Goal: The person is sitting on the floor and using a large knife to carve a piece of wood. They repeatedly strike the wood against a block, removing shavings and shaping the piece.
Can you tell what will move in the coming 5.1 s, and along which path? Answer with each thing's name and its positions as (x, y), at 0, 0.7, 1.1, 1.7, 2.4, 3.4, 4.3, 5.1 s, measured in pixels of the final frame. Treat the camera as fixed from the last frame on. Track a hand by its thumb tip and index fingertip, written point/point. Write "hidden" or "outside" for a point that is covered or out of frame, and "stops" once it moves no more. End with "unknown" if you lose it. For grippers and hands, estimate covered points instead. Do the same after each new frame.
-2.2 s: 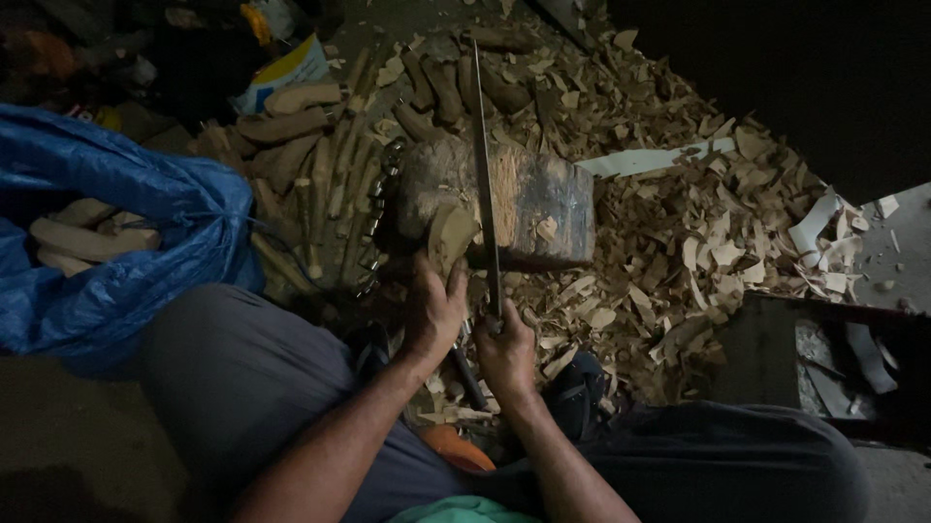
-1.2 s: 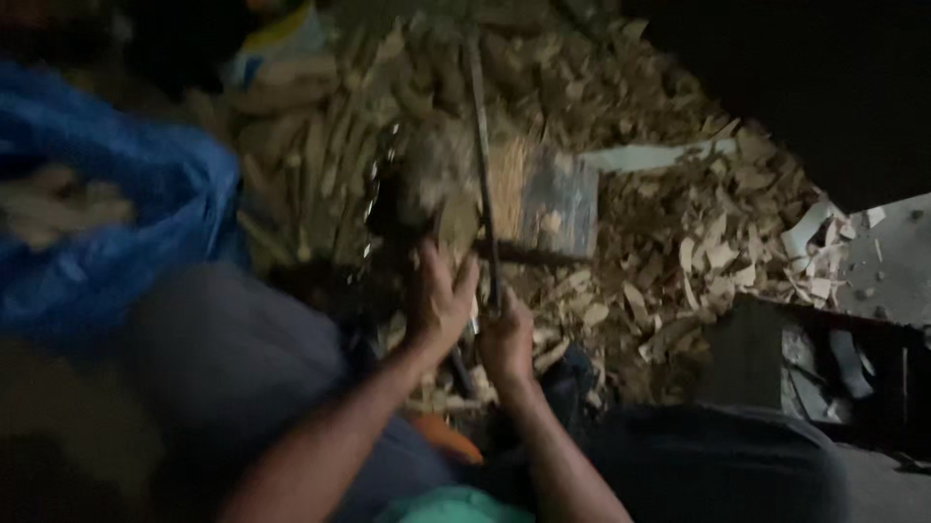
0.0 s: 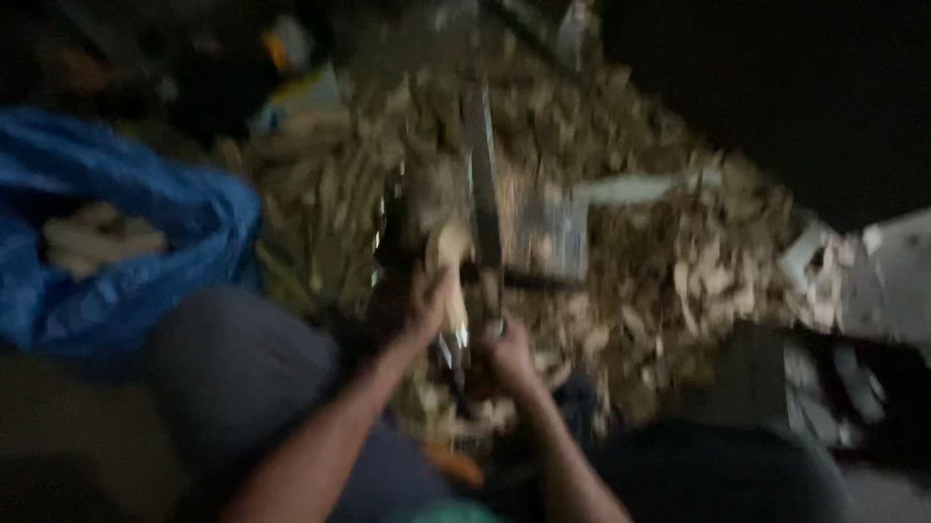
large long-bladed knife: (487, 221) (495, 222) (487, 223) (472, 225) (498, 211) (484, 225) (590, 200) (501, 201)
curved wooden handle with metal ferrule: (451, 276) (478, 304) (477, 314) (455, 256) (450, 188) (439, 217) (455, 206) (459, 214)
left hand: (451, 258)/(449, 266) (462, 273)/(483, 290) (452, 303)/(478, 313) (481, 271)/(443, 212) (452, 147)/(429, 140) (442, 159)/(421, 164) (459, 172)/(434, 157) (475, 212)/(460, 185)
right hand: (474, 330)/(482, 304) (499, 355)/(507, 324) (542, 345)/(516, 336) (483, 332)/(497, 304) (487, 334)/(490, 315) (479, 343)/(481, 319) (509, 341)/(516, 342) (494, 329)/(495, 319)

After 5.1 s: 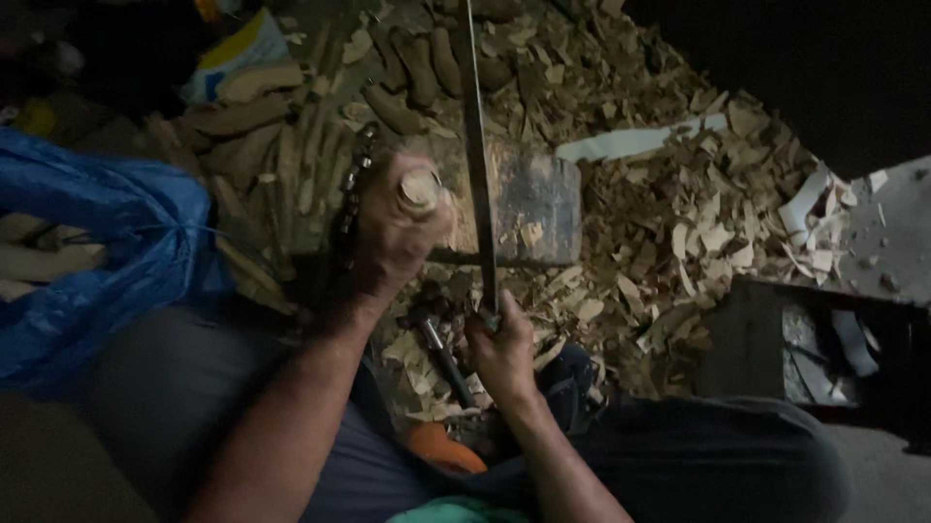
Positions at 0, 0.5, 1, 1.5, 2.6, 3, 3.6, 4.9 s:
large long-bladed knife: (479, 174) (454, 182) (465, 182) (469, 190) (471, 209) (538, 167) (468, 184) (536, 145)
curved wooden handle with metal ferrule: (428, 203) (432, 217) (426, 241) (431, 249) (427, 241) (429, 272) (449, 274) (435, 194)
left hand: (445, 200)/(427, 170) (454, 213)/(437, 194) (457, 296)/(455, 274) (445, 314)/(424, 268) (440, 259)/(407, 235) (419, 266)/(435, 272) (442, 254)/(421, 245) (422, 148)/(425, 167)
right hand: (476, 315)/(478, 304) (461, 313)/(468, 276) (471, 315)/(474, 288) (470, 319)/(478, 287) (461, 328)/(470, 291) (497, 313)/(502, 315) (487, 315)/(495, 302) (504, 291)/(510, 285)

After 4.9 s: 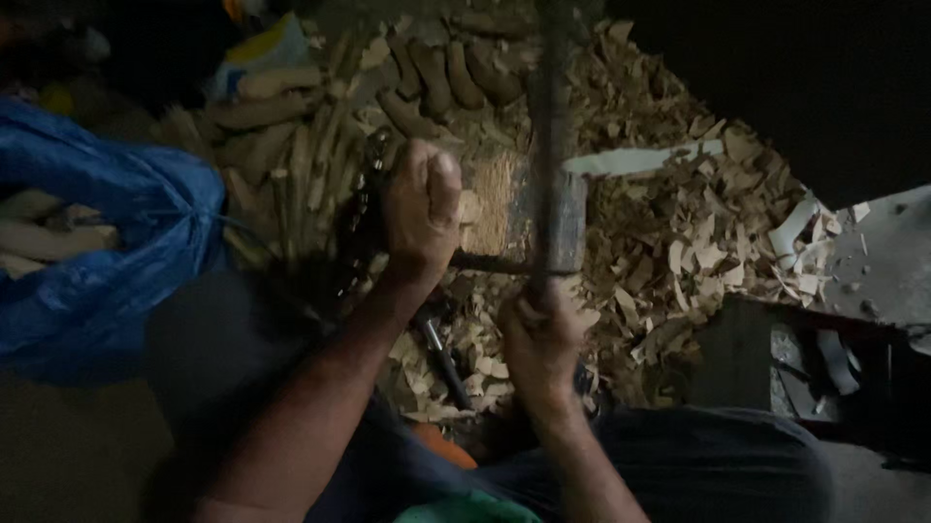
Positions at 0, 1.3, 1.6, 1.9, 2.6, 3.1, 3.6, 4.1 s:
large long-bladed knife: (547, 160) (489, 179) (488, 220) (538, 204) (479, 190) (484, 197) (488, 204) (595, 158)
curved wooden handle with metal ferrule: (452, 200) (430, 180) (427, 201) (467, 189) (453, 201) (443, 203) (447, 203) (425, 193)
left hand: (444, 156)/(443, 175) (401, 99)/(395, 138) (427, 121)/(407, 135) (452, 163)/(441, 152) (471, 174)/(457, 173) (465, 175)/(451, 177) (459, 172)/(448, 174) (406, 142)/(399, 150)
right hand: (511, 297)/(517, 291) (482, 313)/(491, 292) (482, 332)/(481, 328) (524, 314)/(529, 300) (488, 289)/(485, 284) (505, 293)/(504, 271) (498, 305)/(492, 299) (531, 304)/(526, 297)

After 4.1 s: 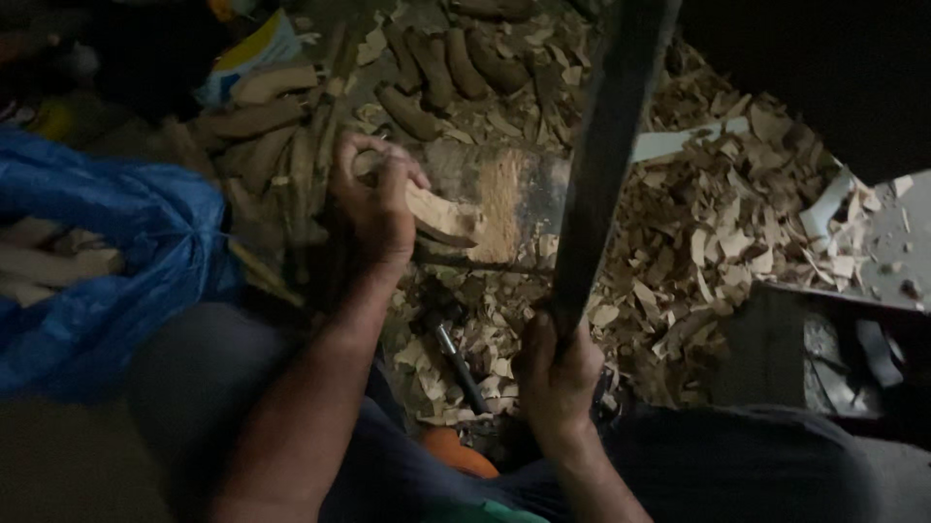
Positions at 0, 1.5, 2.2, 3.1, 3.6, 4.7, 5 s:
large long-bladed knife: (602, 160) (551, 177) (568, 155) (491, 197) (477, 218) (473, 208) (512, 189)
curved wooden handle with metal ferrule: (422, 206) (440, 260) (475, 263) (453, 264) (449, 252) (448, 265) (451, 250)
left hand: (399, 155)/(392, 163) (422, 181)/(447, 202) (475, 318)/(464, 235) (450, 293)/(450, 242) (451, 287)/(438, 236) (435, 290)/(436, 225) (456, 290)/(442, 237)
right hand: (539, 318)/(534, 310) (500, 340)/(517, 327) (482, 291)/(499, 258) (499, 335)/(492, 307) (506, 342)/(506, 319) (507, 339)/(508, 323) (515, 348)/(501, 341)

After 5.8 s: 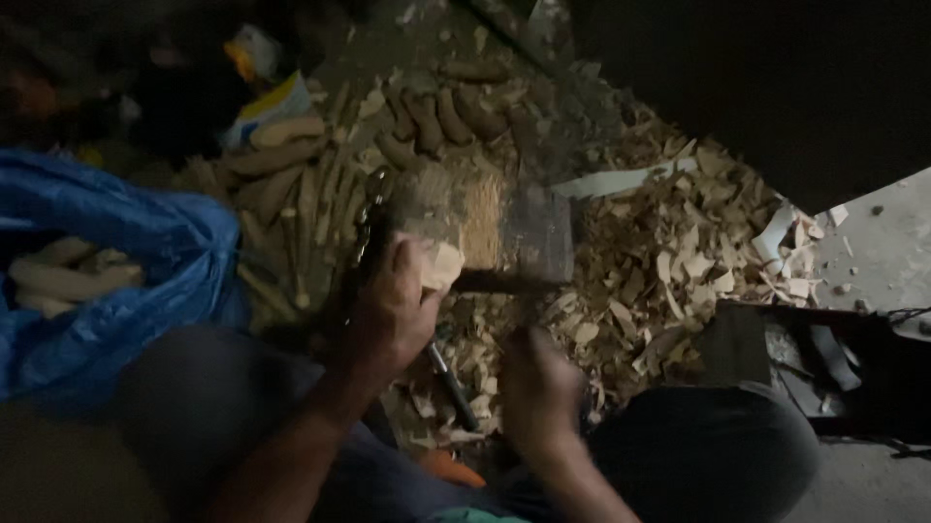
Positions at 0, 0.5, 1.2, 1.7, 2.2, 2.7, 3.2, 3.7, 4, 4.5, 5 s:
large long-bladed knife: (535, 218) (556, 180) (474, 193) (516, 176) (520, 189) (494, 207) (482, 199) (459, 220) (515, 192) (527, 222) (514, 232)
curved wooden handle with metal ferrule: (438, 264) (444, 249) (435, 232) (437, 234) (433, 235) (440, 230) (441, 252) (438, 255) (432, 227) (430, 261) (434, 262)
left hand: (443, 285)/(426, 239) (454, 274)/(437, 231) (450, 253)/(419, 220) (452, 251)/(421, 216) (445, 251)/(413, 216) (447, 258)/(421, 221) (427, 272)/(442, 231) (408, 279)/(435, 239) (456, 252)/(429, 205) (451, 242)/(417, 205) (458, 255)/(451, 257)
right hand: (515, 341)/(502, 334) (517, 334)/(511, 329) (494, 319)/(493, 308) (511, 329)/(505, 324) (513, 325)/(505, 316) (502, 308)/(498, 300) (502, 319)/(500, 316) (495, 313)/(492, 301) (512, 306)/(506, 303) (507, 308)/(505, 312) (503, 310)/(499, 313)

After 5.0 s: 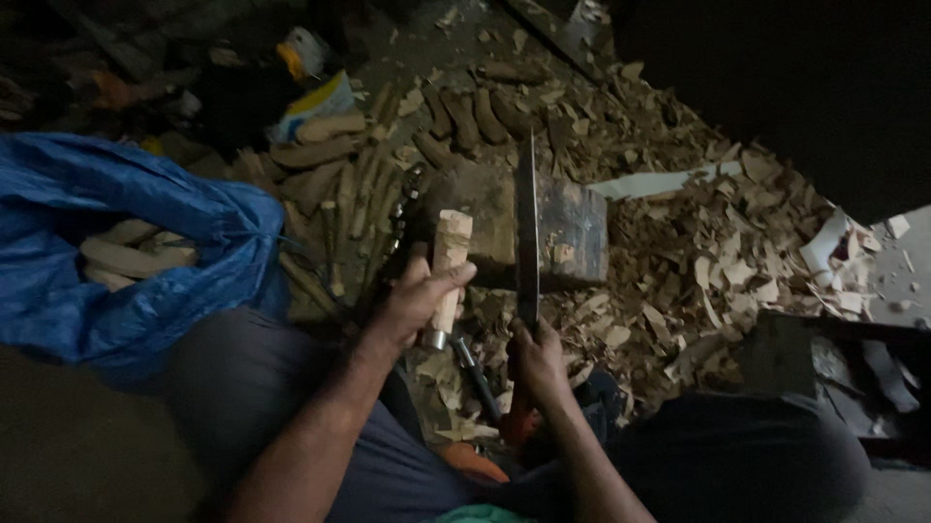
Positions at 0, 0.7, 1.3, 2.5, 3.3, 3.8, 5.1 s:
large long-bladed knife: (527, 247) (494, 224) (486, 212) (513, 243) (495, 221) (500, 227) (552, 217)
curved wooden handle with metal ferrule: (448, 276) (456, 272) (457, 268) (455, 275) (448, 242) (451, 250) (449, 257)
left hand: (471, 269)/(465, 271) (466, 274)/(447, 271) (467, 274)/(454, 281) (464, 291)/(433, 253) (423, 258)/(419, 250) (428, 264)/(424, 249) (422, 262)/(439, 241)
right hand: (517, 323)/(513, 327) (512, 312)/(512, 307) (510, 318)/(508, 307) (513, 315)/(508, 312) (519, 309)/(520, 288) (516, 298)/(513, 290) (531, 312)/(522, 313)

